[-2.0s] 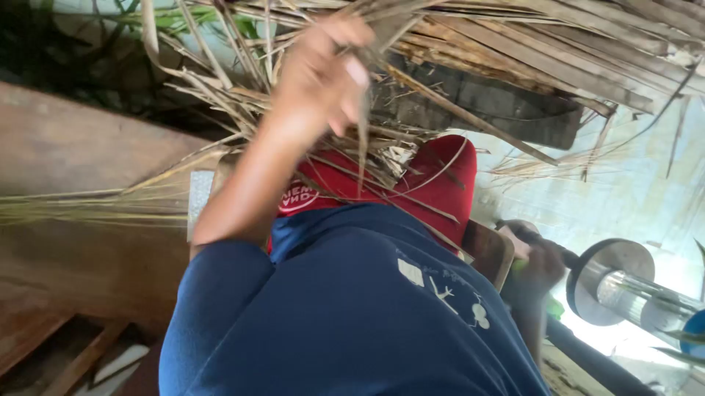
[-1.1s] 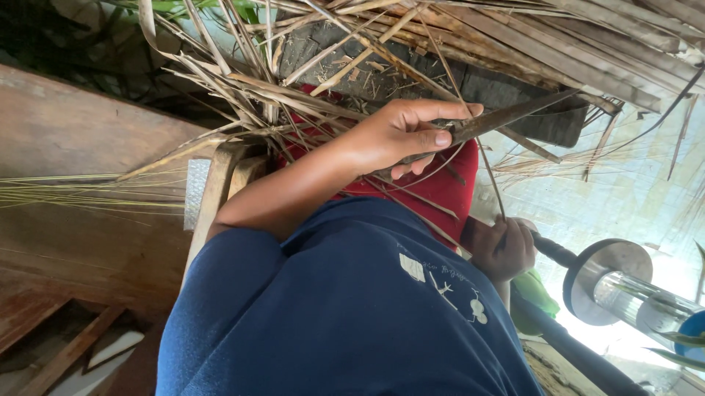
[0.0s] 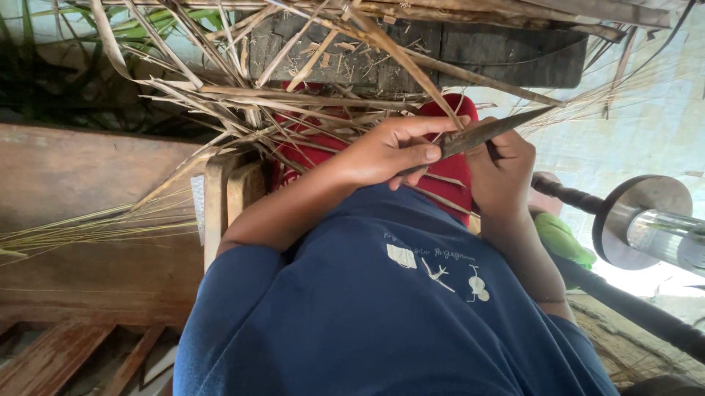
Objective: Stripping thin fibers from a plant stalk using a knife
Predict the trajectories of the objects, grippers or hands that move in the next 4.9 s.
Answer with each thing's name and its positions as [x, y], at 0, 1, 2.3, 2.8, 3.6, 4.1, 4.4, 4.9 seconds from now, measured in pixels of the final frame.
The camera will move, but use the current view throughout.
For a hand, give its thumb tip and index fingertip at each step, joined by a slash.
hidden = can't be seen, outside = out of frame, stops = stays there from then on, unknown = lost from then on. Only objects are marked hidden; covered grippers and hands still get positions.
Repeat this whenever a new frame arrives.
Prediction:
long dark knife: [465, 140] [471, 132] [313, 42] [186, 4] [511, 60] [540, 133] [518, 128] [502, 120]
thin dried palm leaf stalk: [435, 93] [449, 91] [419, 126] [453, 123] [488, 120] [529, 101] [497, 81] [492, 80]
left hand: [440, 150]/[464, 123] [448, 144]/[461, 105] outside/[326, 4] outside [481, 83]/[513, 46] [509, 142]/[532, 121] [495, 136]/[519, 112] [485, 129]/[506, 100]
right hand: [464, 118]/[457, 139] [463, 136]/[464, 159] [484, 226]/[479, 240] [558, 239]/[544, 247] [527, 250]/[517, 253] [509, 157]/[503, 140] [511, 132]/[507, 138] [517, 118]/[509, 115]

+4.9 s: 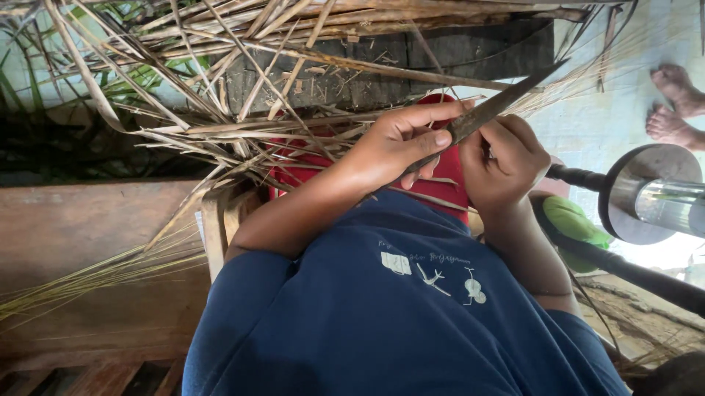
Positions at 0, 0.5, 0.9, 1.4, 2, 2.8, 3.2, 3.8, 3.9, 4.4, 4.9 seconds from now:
long dark knife: [465, 125] [450, 115] [440, 82] [349, 39] [453, 131] [371, 68] [449, 131] [438, 129] [424, 115] [449, 128] [424, 101]
thin dried palm leaf stalk: [449, 88] [442, 82] [448, 99] [453, 110] [440, 103] [465, 116] [432, 101] [429, 98] [445, 119] [432, 84] [445, 104]
left hand: [449, 137]/[466, 106] [436, 127]/[452, 96] [426, 99]/[438, 65] [347, 35]/[345, 7] [442, 140]/[460, 114] [369, 76]/[372, 40] [436, 137]/[453, 112] [427, 137]/[443, 109] [412, 124]/[425, 96] [438, 136]/[449, 99] [410, 115]/[421, 81]
right hand: [481, 120]/[471, 119] [460, 139]/[463, 139] [472, 153]/[467, 154] [477, 152]/[475, 151] [470, 142]/[473, 139] [490, 151]/[490, 147] [468, 136]/[472, 136] [461, 135]/[466, 134] [461, 136]/[466, 134] [458, 110]/[461, 113] [462, 114]/[461, 113]

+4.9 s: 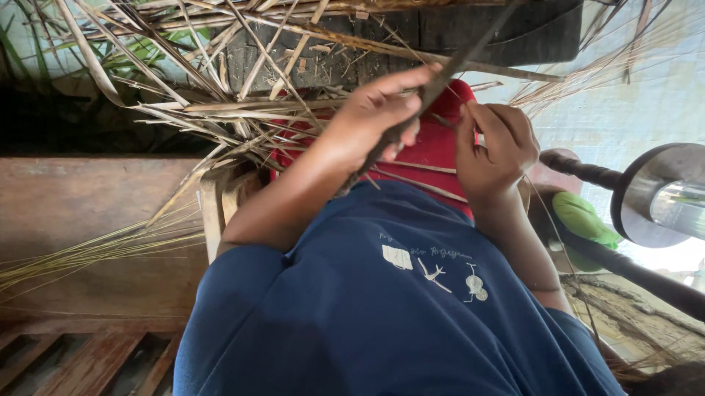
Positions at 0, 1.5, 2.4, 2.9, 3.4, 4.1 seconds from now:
long dark knife: [432, 90] [439, 110] [437, 118] [434, 102] [354, 61] [424, 107]
thin dried palm leaf stalk: [454, 95] [423, 70] [426, 75] [442, 111] [437, 97] [442, 108]
left hand: [415, 105]/[430, 68] [424, 115]/[442, 88] [421, 119]/[442, 91] [413, 114]/[434, 86] [349, 70]/[357, 27] [407, 112]/[425, 82]
right hand: [472, 106]/[470, 105] [464, 106]/[461, 105] [451, 121]/[453, 126] [449, 128]/[447, 124] [458, 134]/[452, 132] [453, 123]/[452, 115]

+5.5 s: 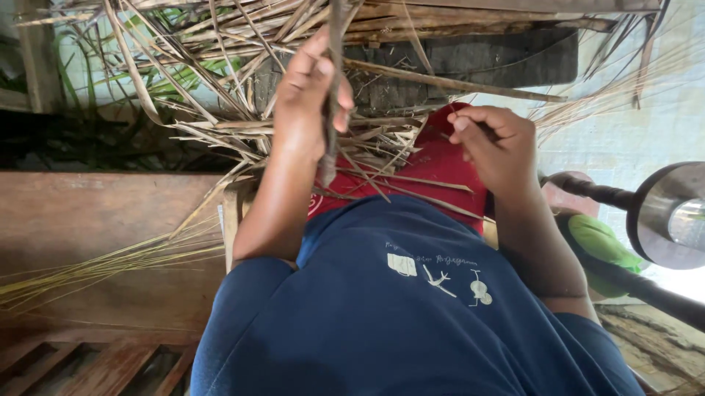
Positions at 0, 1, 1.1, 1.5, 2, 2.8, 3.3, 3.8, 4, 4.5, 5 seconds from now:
long dark knife: [335, 57] [437, 120] [431, 120] [388, 90] [403, 108] [417, 119] [419, 115] [441, 128] [433, 118] [431, 129] [396, 108]
thin dried palm leaf stalk: [443, 90] [410, 88] [407, 88] [418, 108] [423, 100] [402, 87] [409, 71] [412, 92] [408, 92] [408, 93] [426, 119]
left hand: [326, 61]/[332, 33] [410, 134]/[426, 109] [408, 131]/[424, 106] [376, 103]/[388, 72] [384, 114]/[398, 85] [397, 130]/[409, 102] [410, 126]/[423, 90] [421, 132]/[438, 108] [415, 128]/[432, 103] [416, 135]/[432, 111] [379, 114]/[394, 91]
right hand: [460, 120]/[455, 116] [443, 131]/[437, 131] [445, 132]/[438, 132] [447, 137]/[434, 139] [445, 127]/[439, 127] [438, 130]/[433, 130] [448, 122]/[445, 119] [449, 122]/[448, 124] [450, 122]/[450, 122] [450, 126]/[448, 127] [449, 131]/[449, 133]

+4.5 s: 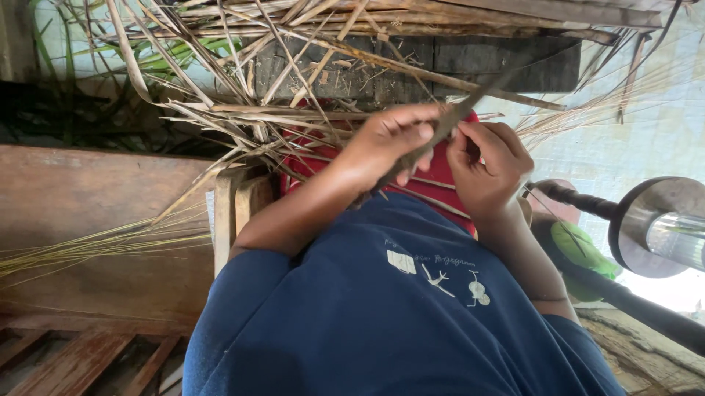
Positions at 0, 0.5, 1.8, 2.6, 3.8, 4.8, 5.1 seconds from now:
long dark knife: [443, 126] [409, 103] [449, 121] [414, 97] [450, 126] [458, 127] [422, 97]
thin dried palm leaf stalk: [424, 88] [439, 117] [431, 86] [445, 103] [426, 85] [433, 80] [442, 111]
left hand: [427, 132]/[445, 109] [391, 107]/[409, 85] [433, 127]/[448, 105] [406, 106]/[419, 82] [429, 133]/[446, 114] [441, 139]/[456, 113] [404, 110]/[421, 82]
right hand: [463, 126]/[462, 126] [462, 130]/[462, 132] [464, 124]/[467, 126] [471, 129]/[470, 129] [460, 144]/[458, 142] [463, 136]/[463, 138] [465, 145]/[465, 143]

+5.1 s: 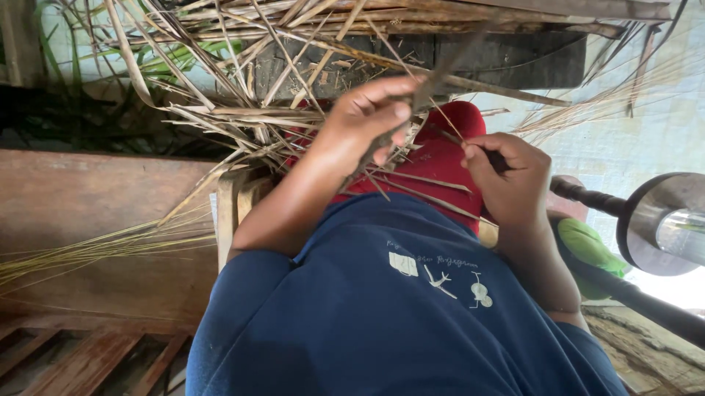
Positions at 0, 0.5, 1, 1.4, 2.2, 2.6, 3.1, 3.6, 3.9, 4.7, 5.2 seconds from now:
long dark knife: [419, 99] [277, 64] [473, 137] [459, 118] [320, 65] [407, 101] [439, 103] [457, 138] [450, 129] [411, 95] [314, 85]
thin dried palm leaf stalk: [441, 112] [444, 95] [448, 78] [442, 76] [467, 69] [480, 65] [417, 71] [434, 71] [429, 74] [432, 98] [517, 60]
left hand: [401, 111]/[418, 84] [275, 53]/[272, 25] [457, 148]/[478, 115] [446, 136]/[463, 103] [319, 61]/[318, 31] [397, 121]/[405, 82] [419, 122]/[434, 91] [445, 149]/[466, 120] [429, 137]/[449, 111] [401, 110]/[411, 79] [319, 86]/[311, 44]
right hand: [464, 146]/[464, 144] [560, 149]/[553, 145] [477, 133]/[481, 132] [472, 136]/[470, 140] [514, 143]/[504, 142] [493, 123]/[484, 123] [461, 138]/[461, 138] [464, 141]/[471, 145] [466, 147]/[466, 145] [473, 147]/[470, 146] [522, 129]/[521, 124]

